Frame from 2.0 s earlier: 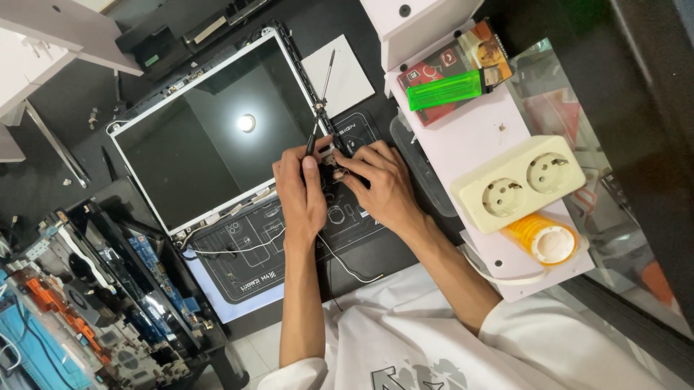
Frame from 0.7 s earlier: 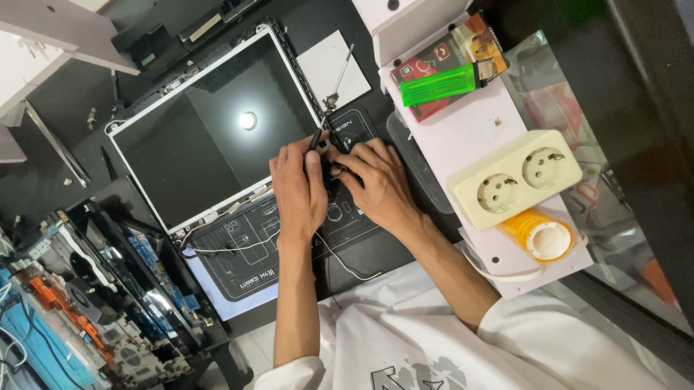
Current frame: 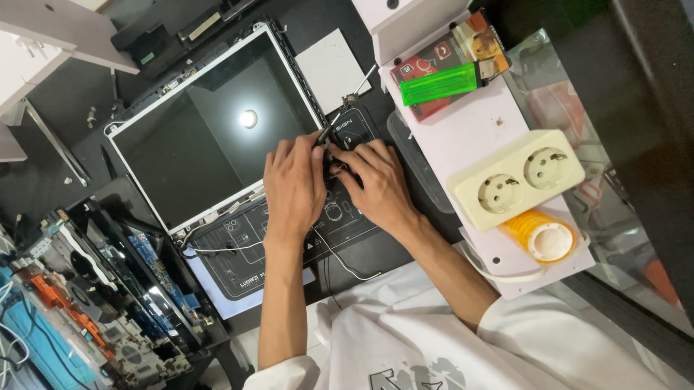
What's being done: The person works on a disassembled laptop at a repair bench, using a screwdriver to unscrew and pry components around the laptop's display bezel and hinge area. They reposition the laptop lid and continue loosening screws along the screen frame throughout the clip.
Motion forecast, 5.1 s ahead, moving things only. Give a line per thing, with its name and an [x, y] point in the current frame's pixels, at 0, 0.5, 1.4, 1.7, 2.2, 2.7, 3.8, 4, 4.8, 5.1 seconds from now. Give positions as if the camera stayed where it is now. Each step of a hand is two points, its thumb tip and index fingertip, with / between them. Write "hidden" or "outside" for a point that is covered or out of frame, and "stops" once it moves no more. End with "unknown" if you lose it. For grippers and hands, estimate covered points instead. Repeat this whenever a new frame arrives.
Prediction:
black-handled screwdriver: [346, 105] [300, 96] [321, 112] [325, 116] [281, 119] [295, 136] [318, 145] stops
left hand: [318, 146]/[320, 136] [295, 146]/[312, 135] [305, 162]/[315, 153] [308, 165]/[313, 155] [280, 170]/[296, 160] [318, 173]/[309, 169] [324, 174]/[313, 165] stops
right hand: [338, 171]/[333, 150] [345, 171]/[334, 156] [351, 167]/[342, 144] [351, 166]/[334, 145] [345, 168]/[331, 145] [345, 169]/[330, 144] [335, 174]/[332, 146] stops

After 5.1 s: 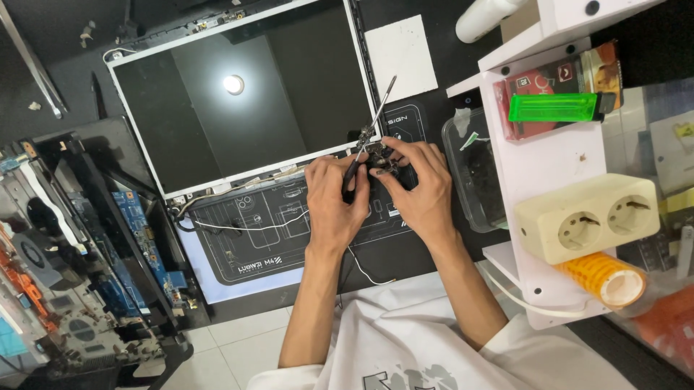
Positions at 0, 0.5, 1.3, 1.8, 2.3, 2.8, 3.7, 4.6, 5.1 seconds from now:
metal laptop hinge bracket: [378, 158] [389, 147] [400, 144] [397, 145] [387, 150] [378, 155] [376, 158] [379, 159] [381, 162]
right hand: [375, 173]/[386, 140] [396, 160]/[402, 146] [406, 154]/[412, 145] [402, 156]/[410, 145] [390, 162]/[402, 142] [381, 170]/[387, 142] [379, 170]/[385, 145] [381, 176]/[384, 143] [390, 140]/[393, 127]

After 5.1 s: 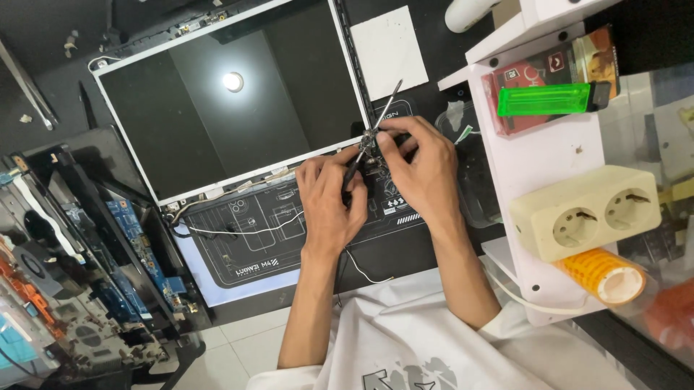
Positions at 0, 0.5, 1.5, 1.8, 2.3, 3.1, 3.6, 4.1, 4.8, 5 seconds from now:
black-handled screwdriver: [369, 139] [343, 134] [360, 132] [359, 133] [364, 134] [342, 133] [358, 136] [366, 136] [381, 155] [382, 147]
left hand: [355, 177]/[358, 151] [345, 173]/[347, 151] [345, 176]/[352, 150] [346, 178]/[350, 155] [354, 182]/[355, 152] [350, 171]/[347, 149] [360, 176]/[358, 150] [378, 176]/[363, 152] [374, 172]/[366, 168] [373, 172]/[367, 156]
right hand: [381, 136]/[384, 123] [372, 131]/[381, 120] [374, 139]/[378, 122] [375, 137]/[379, 120] [375, 134]/[379, 121] [373, 143]/[368, 122] [374, 139]/[388, 119] [378, 144]/[381, 126] [388, 148]/[380, 124] [387, 150]/[380, 123]

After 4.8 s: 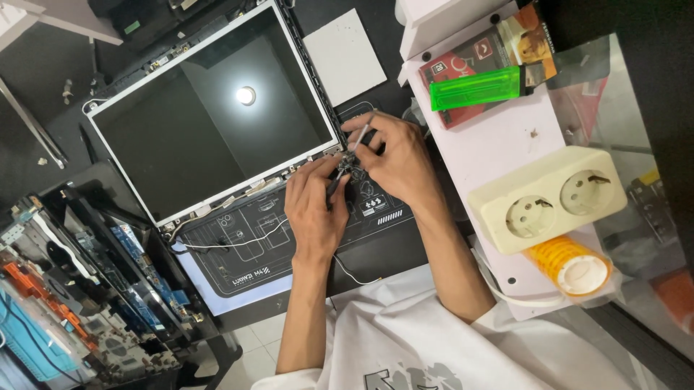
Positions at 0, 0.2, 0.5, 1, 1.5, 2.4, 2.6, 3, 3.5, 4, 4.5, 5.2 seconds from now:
black-handled screwdriver: [349, 158] [349, 150] [347, 146] [326, 123] [310, 132] [309, 124] [309, 123] [326, 135] [322, 134] [325, 138] [315, 137] [274, 145]
metal laptop hinge bracket: [347, 162] [350, 162] [350, 162] [344, 158] [342, 158] [338, 156] [337, 154] [341, 156] [339, 151] [341, 150] [340, 151] [326, 157]
left hand: [346, 175]/[335, 173] [345, 176]/[335, 161] [346, 175]/[333, 162] [333, 171]/[325, 157] [308, 174]/[320, 154] [296, 168]/[315, 147] [293, 167]/[313, 149] [305, 170]/[314, 163] [301, 171]/[309, 162] [303, 173]/[313, 164] [295, 178]/[314, 171] [275, 192]/[295, 168]
right hand: [360, 150]/[348, 127] [359, 152]/[347, 127] [353, 151]/[347, 128] [343, 136]/[348, 125] [340, 133]/[346, 127] [333, 134]/[346, 125] [333, 134]/[346, 125] [339, 135]/[347, 125] [338, 138]/[349, 125] [346, 143]/[350, 122] [344, 143]/[345, 122] [361, 153]/[337, 147]

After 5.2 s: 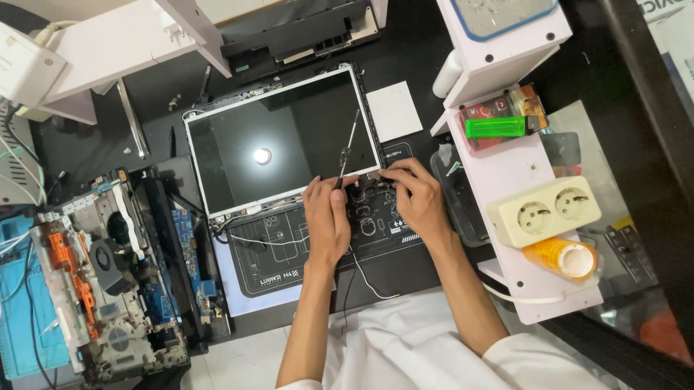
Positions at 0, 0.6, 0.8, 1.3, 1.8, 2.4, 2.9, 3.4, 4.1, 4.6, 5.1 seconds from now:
black-handled screwdriver: [345, 156] [356, 174] [363, 170] [366, 178] [351, 195] [334, 196] [330, 189] [325, 186] stops
left hand: [338, 188]/[352, 178] [336, 192]/[335, 178] [337, 193]/[335, 178] [333, 200]/[333, 189] [314, 211]/[319, 205] [308, 209]/[306, 203] [307, 205]/[302, 201] [293, 203]/[286, 198] [289, 199]/[284, 196] [292, 199]/[287, 195] [297, 191]/[308, 183]
right hand: [401, 180]/[384, 171] [388, 176]/[381, 169] [388, 176]/[382, 167] [379, 185]/[379, 173] [375, 193]/[380, 175] [363, 195]/[361, 181] [360, 186]/[360, 180] [378, 169]/[376, 170] [377, 173]/[375, 169] [378, 172]/[376, 168] [386, 161]/[385, 147]

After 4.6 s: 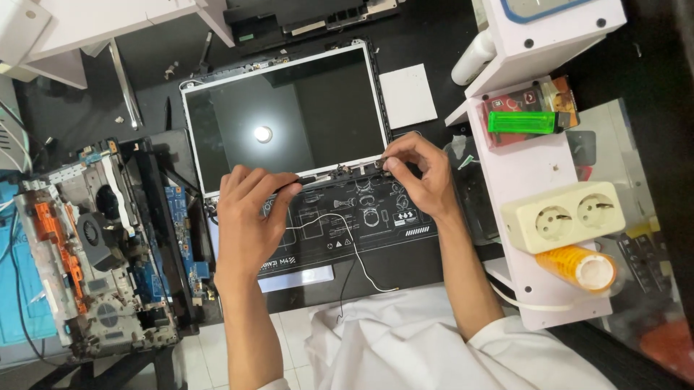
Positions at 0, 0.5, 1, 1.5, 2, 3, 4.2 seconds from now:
black-handled screwdriver: [340, 170] [338, 171] [363, 169] hidden hidden hidden hidden
left hand: [299, 185]/[294, 180] [305, 177]/[318, 169] [329, 166]/[338, 163] [346, 165]/[346, 167] [373, 164]/[373, 161] [370, 166]/[366, 157] [372, 156]/[370, 148]
right hand: [390, 161]/[388, 157] [398, 150]/[399, 135] [387, 162]/[387, 135] [388, 164]/[387, 136] [389, 157]/[391, 132] [387, 158]/[392, 134] [384, 159]/[391, 128]

